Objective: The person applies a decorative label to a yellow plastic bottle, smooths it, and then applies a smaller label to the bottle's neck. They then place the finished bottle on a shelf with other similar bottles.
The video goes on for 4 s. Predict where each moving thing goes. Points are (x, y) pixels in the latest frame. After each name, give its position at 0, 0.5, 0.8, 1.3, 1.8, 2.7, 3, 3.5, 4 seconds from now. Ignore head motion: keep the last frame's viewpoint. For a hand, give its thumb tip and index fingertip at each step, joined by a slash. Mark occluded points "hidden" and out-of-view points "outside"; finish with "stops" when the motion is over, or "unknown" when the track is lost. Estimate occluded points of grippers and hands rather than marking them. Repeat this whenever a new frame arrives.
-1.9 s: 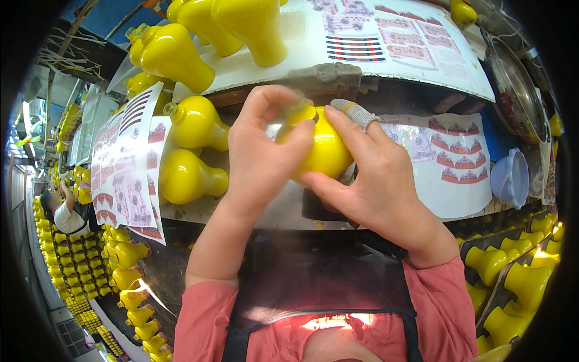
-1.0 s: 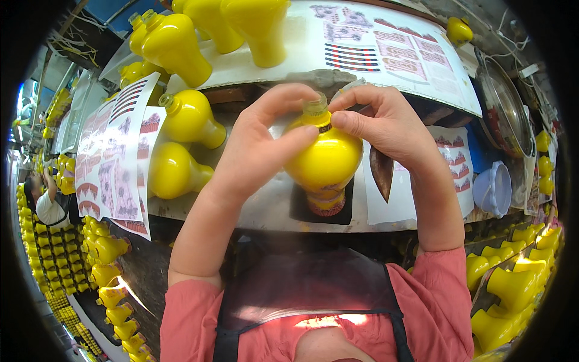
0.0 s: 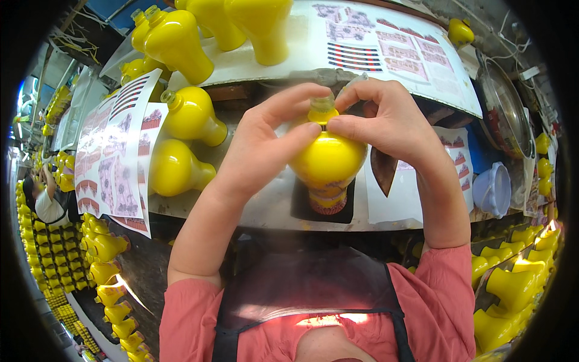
flat brown scraper: (384, 168) (381, 171) (368, 212) (376, 211) (377, 204) (374, 168) (379, 165) stops
left hand: (316, 130)/(324, 94) (320, 128)/(321, 98) (320, 107)/(319, 94) (324, 113)/(321, 106) (316, 113)/(316, 102) (316, 124)/(308, 94) (316, 126)/(309, 93) (314, 128)/(311, 93) (302, 109)/(310, 89)
right hand: (336, 122)/(343, 116) (340, 119)/(344, 115) (351, 152)/(337, 126) (359, 166)/(348, 142) (362, 146)/(357, 125) (323, 116)/(323, 107) (327, 115)/(326, 110) (328, 114)/(325, 111) (334, 109)/(326, 109)

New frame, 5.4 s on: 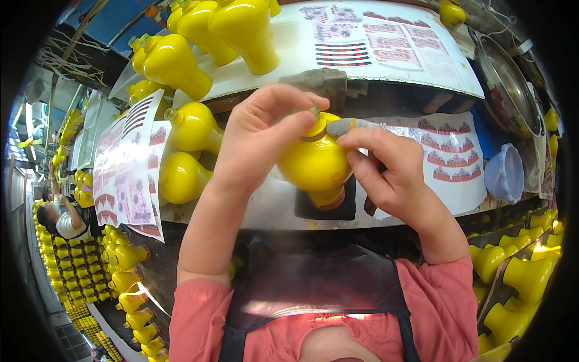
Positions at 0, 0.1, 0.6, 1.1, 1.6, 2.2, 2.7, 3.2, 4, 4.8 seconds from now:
yellow bottle with decals and dark neck band: (316, 160) (319, 160) (320, 155) (321, 156) (315, 159) (315, 162) (313, 166) (313, 180) (292, 190) (275, 193)
flat brown scraper: (371, 203) (373, 199) (372, 170) (375, 170) (370, 187) (364, 209) (368, 217) (369, 227) (351, 239) (327, 232)
left hand: (315, 117)/(309, 108) (313, 117)/(310, 107) (303, 122)/(306, 89) (307, 129)/(306, 91) (311, 109)/(310, 103) (313, 113)/(310, 105) (315, 127)/(305, 115) (319, 148)/(304, 132) (280, 163)/(274, 150) (260, 169)/(251, 162)
right hand: (354, 153)/(344, 144) (357, 143)/(350, 134) (324, 121)/(323, 110) (326, 120)/(324, 109) (339, 158)/(318, 141) (339, 151)/(324, 140) (345, 165)/(331, 149) (346, 170)/(335, 158) (324, 186)/(308, 171) (294, 178)/(282, 164)

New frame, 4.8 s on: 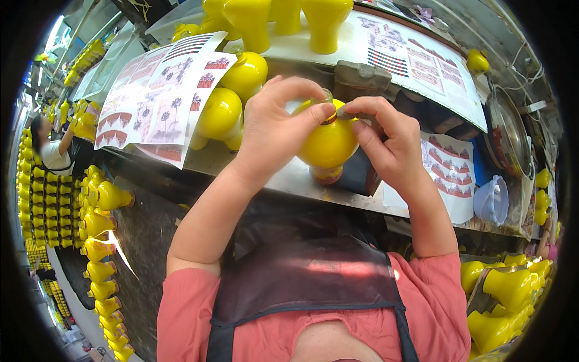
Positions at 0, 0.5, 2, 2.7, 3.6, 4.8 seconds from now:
yellow bottle with decals and dark neck band: (327, 141) (336, 151) (113, 224) (105, 222) stops
plain yellow bottle: (326, 18) (326, 18) (326, 18) (326, 18) (344, 14) (357, 118)
flat brown scraper: (373, 179) (376, 183) (357, 154) (361, 196) (399, 202) (369, 189)
left hand: (330, 111)/(322, 104) (331, 126)/(316, 119) (98, 222)/(98, 226) (96, 133)/(96, 125) outside (354, 136)/(334, 96)
right hand: (357, 126)/(351, 111) (361, 130)/(352, 112) (324, 111)/(319, 113) (322, 158)/(318, 163) (382, 157)/(376, 155) (360, 148)/(377, 123)

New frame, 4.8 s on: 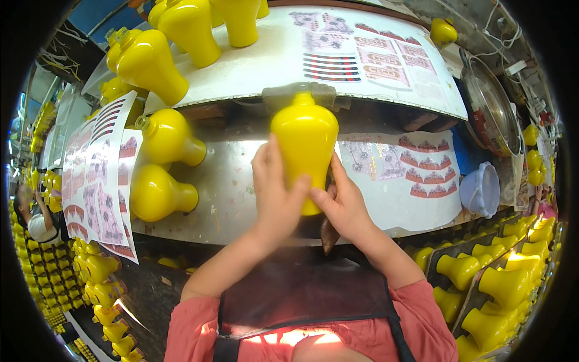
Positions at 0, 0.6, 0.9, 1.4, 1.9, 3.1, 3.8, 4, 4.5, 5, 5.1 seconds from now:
plain yellow bottle: (305, 148) (293, 144) (292, 143) (292, 140) (304, 147) stops
flat brown scraper: (329, 232) (373, 238) (403, 235) (409, 243) (429, 231) (416, 261) (376, 296) (379, 282) (373, 267) (365, 270) (381, 260)
curved red patterned decal strip: (434, 191) (434, 191) (434, 191) (439, 193) (437, 194) (443, 214) (395, 212) (366, 206) (270, 217) (283, 225) (294, 217)
left hand: (302, 175)/(268, 135) (299, 178)/(263, 138) (299, 185)/(270, 146) (295, 184)/(268, 146) (322, 208)/(300, 169) (352, 229)/(364, 225) (370, 220)/(384, 214) (354, 227)/(358, 208) (270, 214)/(255, 189) (266, 213)/(247, 183) (270, 202)/(252, 178)
right hand: (312, 190)/(330, 148) (376, 204)/(376, 198) (417, 206)/(418, 193) (419, 214)/(421, 197) (443, 204)/(443, 191) (425, 232)/(425, 228) (381, 244)/(388, 200) (359, 242)/(358, 197) (329, 243)/(321, 229) (324, 242)/(328, 244) (340, 229)/(344, 231)

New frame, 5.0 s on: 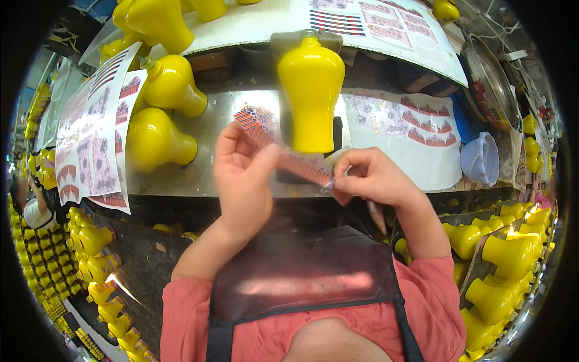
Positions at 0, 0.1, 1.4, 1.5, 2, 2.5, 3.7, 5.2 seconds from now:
flat brown scraper: (376, 215) (393, 204) (373, 138) (372, 138) (372, 138) (372, 138) (372, 138) hidden
curved red patterned decal strip: (291, 160) (303, 154) (308, 141) stops
left hand: (274, 147)/(254, 117) (277, 140)/(258, 117) (236, 193)/(236, 186) (228, 202)/(228, 195) (210, 182)/(212, 177) (200, 163)/(207, 155) (202, 163)/(208, 154) (210, 187)/(214, 177)
right hand: (334, 184)/(337, 187) (349, 171)/(353, 174) (385, 117)/(385, 112) (393, 112)/(390, 106) (268, 207)/(247, 203) (265, 212)/(252, 202) (256, 214)/(247, 209) (224, 200)/(223, 197)

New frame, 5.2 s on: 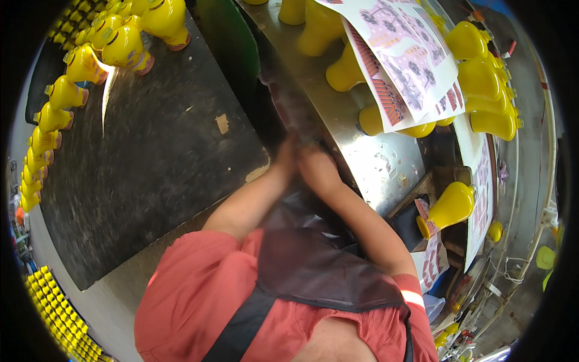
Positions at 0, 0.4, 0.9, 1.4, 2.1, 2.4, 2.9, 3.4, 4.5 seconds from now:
left hand: (296, 133)/(305, 132) (287, 136)/(296, 133) (290, 142)/(297, 140) (289, 138)/(296, 136) (289, 142)/(287, 137) (291, 142)/(289, 139) (302, 132)/(312, 132) (293, 136)/(306, 134) (286, 138)/(297, 136)
right hand: (303, 160)/(303, 155) (295, 135)/(306, 120) (291, 137)/(301, 124) (298, 136)/(299, 131) (308, 148)/(314, 124) (310, 145)/(307, 135) (308, 144)/(310, 145) (303, 150)/(306, 147) (306, 144)/(304, 128)

